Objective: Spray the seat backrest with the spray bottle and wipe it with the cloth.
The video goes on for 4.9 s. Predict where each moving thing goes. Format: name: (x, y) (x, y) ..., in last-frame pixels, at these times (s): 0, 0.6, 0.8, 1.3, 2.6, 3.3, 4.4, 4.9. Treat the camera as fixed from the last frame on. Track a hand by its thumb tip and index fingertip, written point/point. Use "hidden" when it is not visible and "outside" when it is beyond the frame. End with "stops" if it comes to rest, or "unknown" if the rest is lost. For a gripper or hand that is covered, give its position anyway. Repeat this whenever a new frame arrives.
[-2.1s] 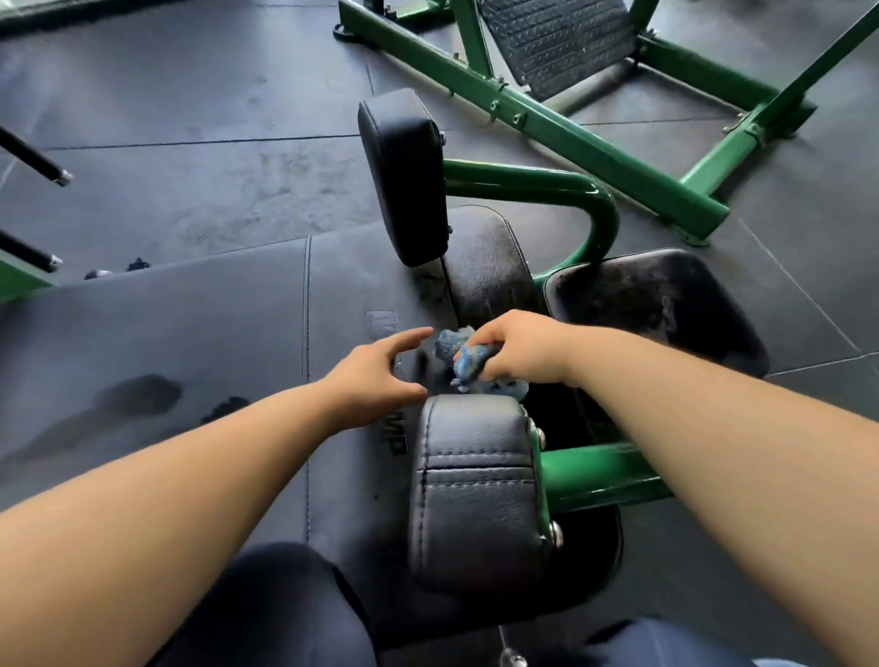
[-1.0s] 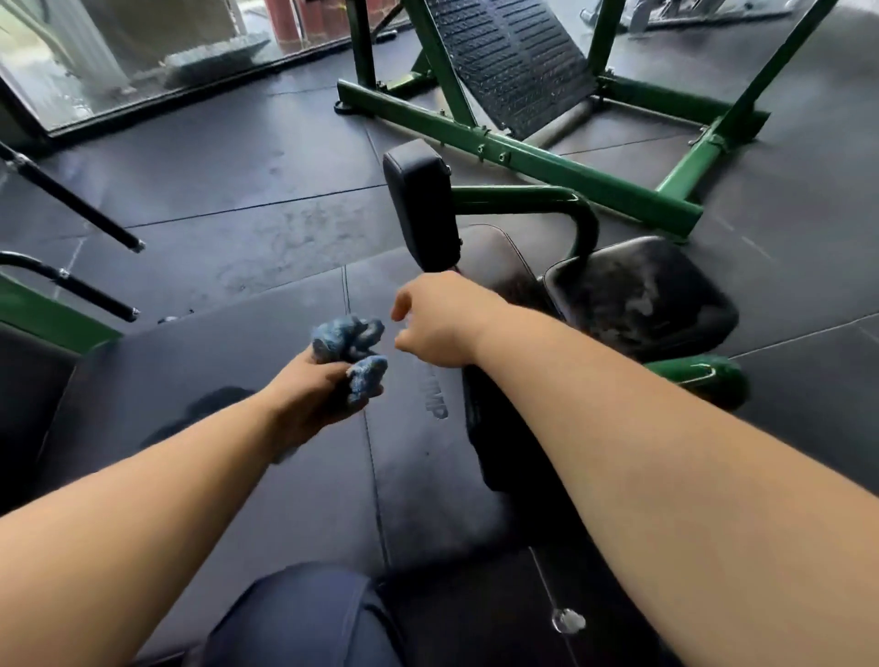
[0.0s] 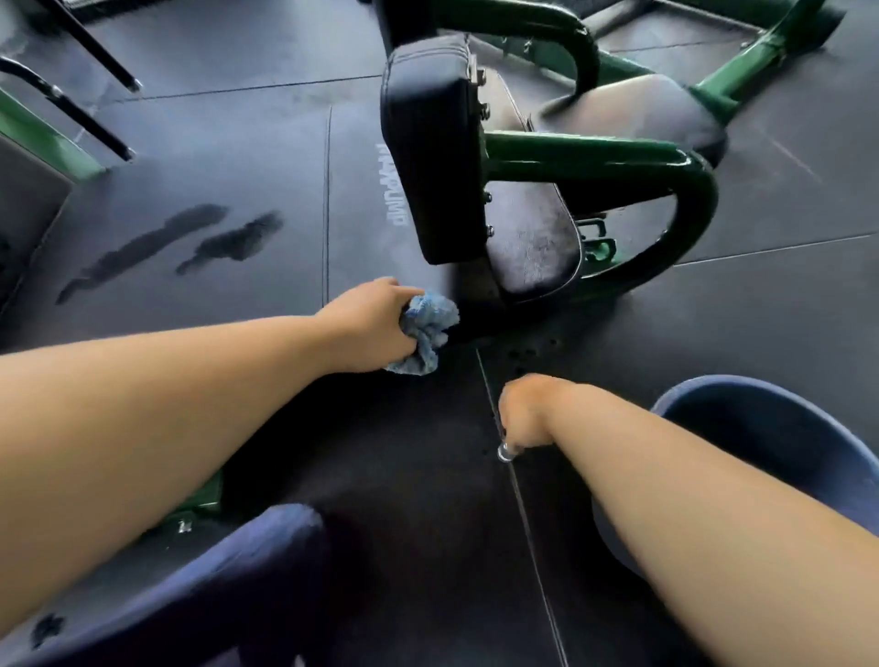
blue and white cloth: (424, 330) (394, 335) (356, 308) (202, 281) (279, 236) (269, 234) (290, 208) (281, 216)
small clear spray bottle with white top: (507, 450) (457, 441) (410, 402) (345, 279) (396, 190) hidden hidden hidden
left hand: (409, 337)/(416, 324) (382, 342)/(383, 309) (337, 318)/(345, 282) (184, 292)/(203, 268) (276, 243)/(266, 236) (264, 236)/(275, 221) (289, 207)/(282, 199) (273, 223)/(279, 209)
right hand: (515, 450)/(521, 438) (459, 422)/(463, 429) (404, 388)/(407, 382) (267, 240)/(267, 244) (352, 193)/(357, 186) (316, 75)/(356, 124) (330, 57)/(366, 113) (331, 145)/(359, 202)

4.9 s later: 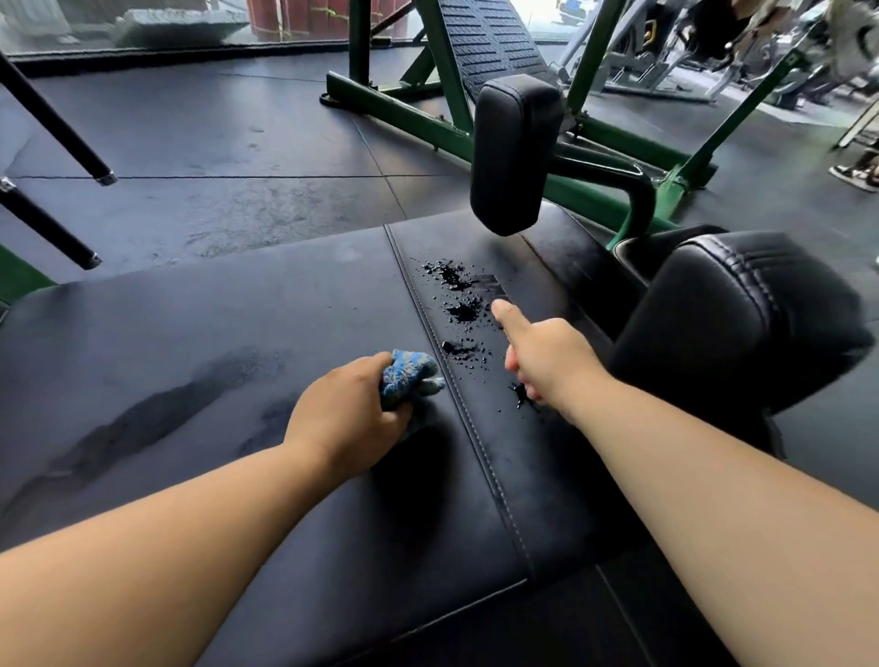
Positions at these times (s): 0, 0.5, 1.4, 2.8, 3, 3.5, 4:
blue and white cloth: (408, 377) (647, 595) outside (672, 478) (546, 505) (570, 422) (578, 472)
small clear spray bottle with white top: hidden (678, 615) outside stops
left hand: (401, 389)/(402, 366) (624, 616)/(619, 550) (670, 665)/(681, 619) (465, 438)/(501, 420) (457, 431)/(497, 418) (456, 421)/(496, 410) (560, 494)/(580, 454)
right hand: (490, 296)/(505, 357) (672, 567)/(669, 606) outside (652, 498)/(628, 460) (509, 561)/(483, 518) (578, 462)/(550, 424) (620, 526)/(605, 487)

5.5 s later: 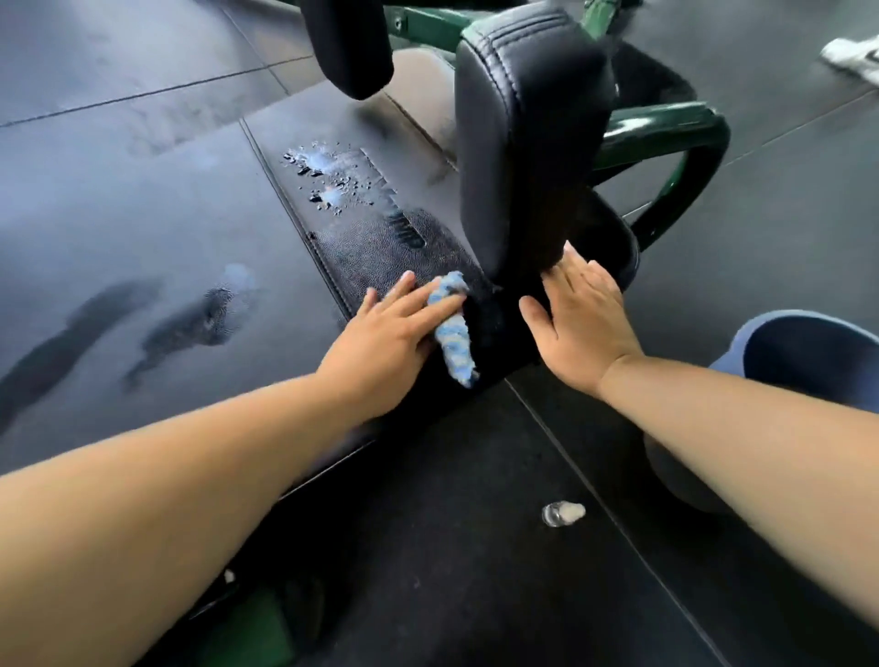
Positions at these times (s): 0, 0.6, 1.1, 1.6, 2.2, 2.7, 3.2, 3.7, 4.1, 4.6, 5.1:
blue and white cloth: (452, 327) (499, 295) (512, 276) (446, 246) (450, 237) (397, 261) (374, 301) (374, 219) (432, 183) (435, 184) (348, 191)
left hand: (425, 330)/(455, 286) (476, 281)/(468, 252) (517, 273)/(468, 271) (461, 251)/(451, 248) (442, 256)/(449, 235) (383, 294)/(399, 267) (390, 331)/(382, 292) (292, 269)/(289, 232) (260, 249)/(291, 232) (286, 223)/(271, 190) (287, 223)/(271, 189)
right hand: (525, 295)/(531, 248) (569, 251)/(547, 222) (557, 264)/(548, 229) (544, 243)/(540, 238) (561, 253)/(541, 229) (527, 331)/(516, 307) (386, 323)/(371, 287) (404, 200)/(396, 198) (420, 206)/(416, 188) (418, 210)/(433, 169) (342, 206)/(345, 175)

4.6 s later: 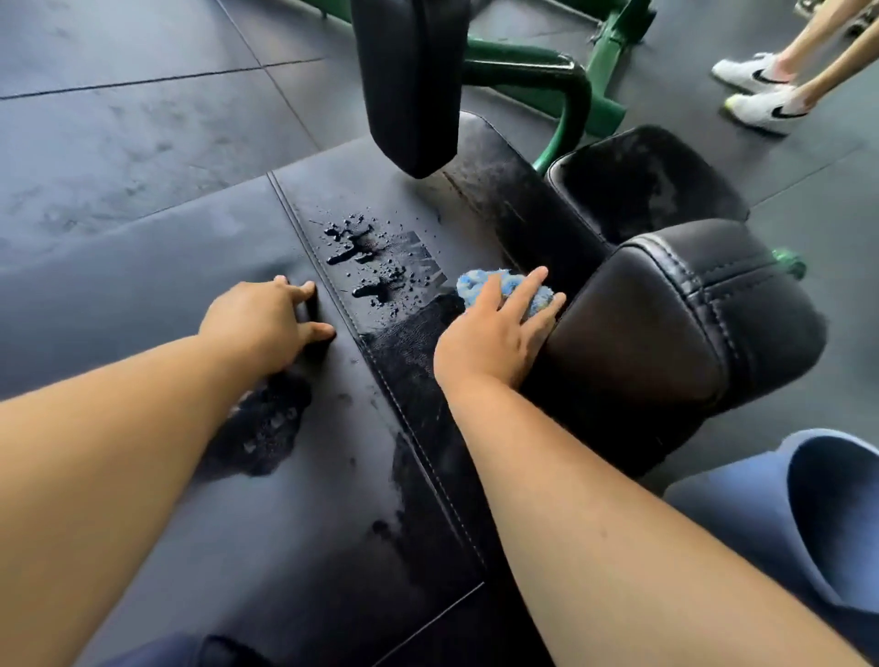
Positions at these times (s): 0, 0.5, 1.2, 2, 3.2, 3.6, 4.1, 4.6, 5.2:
blue and white cloth: (500, 290) (403, 288) (463, 241) (348, 254) (382, 212) (397, 215) (354, 235) (357, 199) (385, 236)
left hand: (332, 319)/(310, 273) (335, 321)/(313, 274) (330, 326)/(314, 275) (259, 280)/(286, 267) (301, 230)/(320, 197) (406, 232)/(413, 216) (351, 256)/(367, 233) (351, 220)/(364, 208) (386, 259)/(414, 231)
right hand: (481, 317)/(497, 271) (399, 308)/(399, 267) (456, 260)/(450, 224) (359, 266)/(338, 236) (373, 236)/(350, 197) (469, 207)/(464, 176) (446, 209)/(458, 173) stops

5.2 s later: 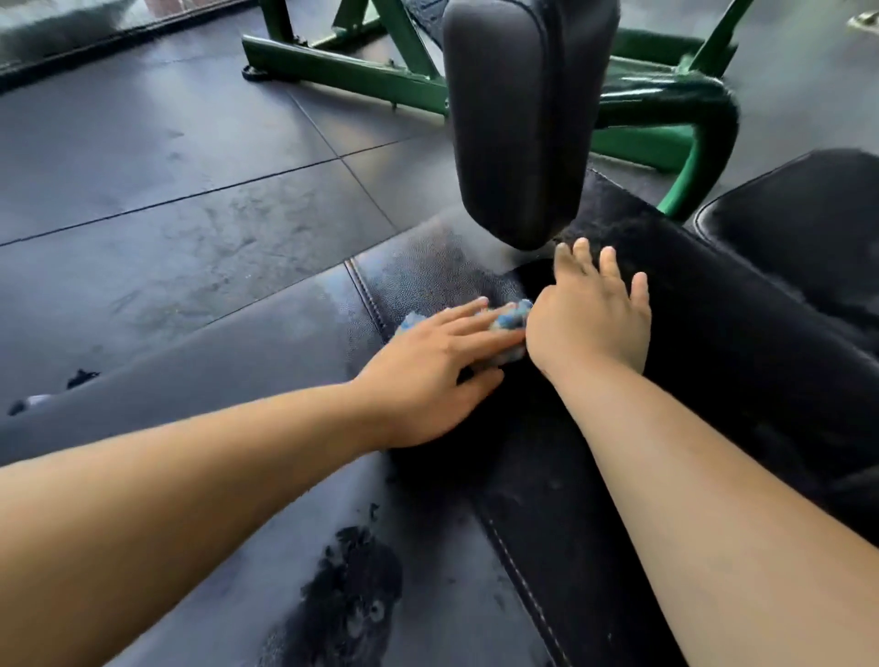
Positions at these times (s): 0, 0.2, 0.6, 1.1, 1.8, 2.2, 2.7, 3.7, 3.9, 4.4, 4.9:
blue and white cloth: (488, 327) (470, 252) (504, 277) (507, 292) (519, 267) (539, 268) (560, 249) (442, 199) (479, 245) hidden hidden
left hand: (492, 358)/(524, 317) (468, 273)/(483, 229) (476, 303)/(496, 249) (504, 303)/(483, 284) (516, 292)/(506, 281) (498, 271)/(520, 257) (530, 245)/(495, 253) (449, 205)/(429, 201) (463, 260)/(482, 240) (436, 219)/(461, 213) (384, 232)/(400, 220)
right hand: (562, 283)/(566, 234) (560, 283)/(563, 235) (562, 281)/(563, 235) (636, 281)/(604, 255) (559, 268)/(551, 253) (661, 272)/(642, 224) (633, 270)/(603, 233) (572, 273)/(561, 234) stops

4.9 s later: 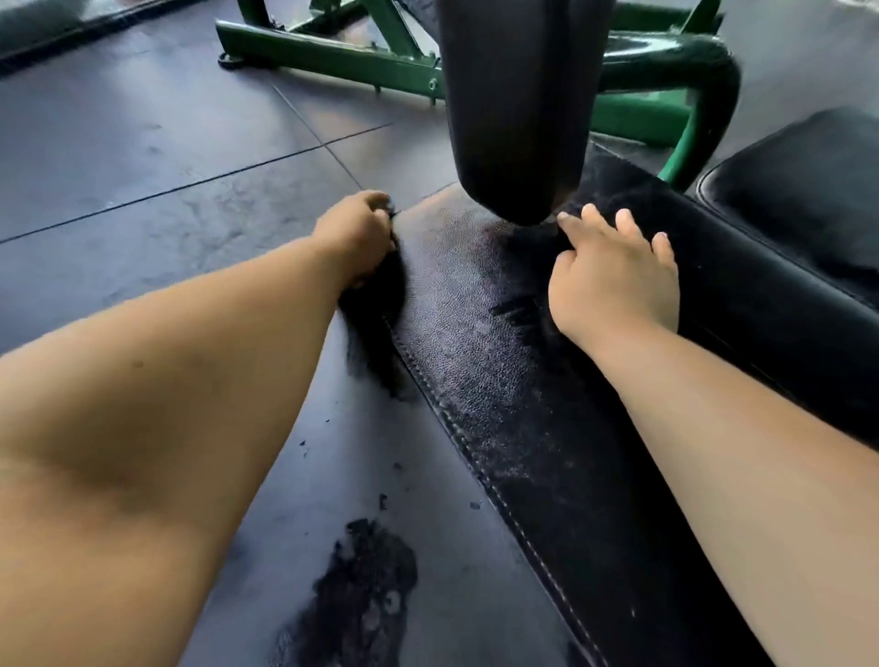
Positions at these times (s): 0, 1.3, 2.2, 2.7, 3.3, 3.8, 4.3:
blue and white cloth: hidden (558, 258) (642, 405) (858, 654) (672, 513) (592, 665) (851, 639)
left hand: (380, 216)/(396, 203) (545, 322)/(583, 283) (582, 447)/(627, 396) outside/(860, 619) (469, 600)/(494, 505) (448, 600)/(474, 503) outside/(502, 570)
right hand: (577, 246)/(566, 209) (661, 273)/(622, 242) outside/(814, 549) outside (676, 574)/(676, 501) outside outside/(825, 655)

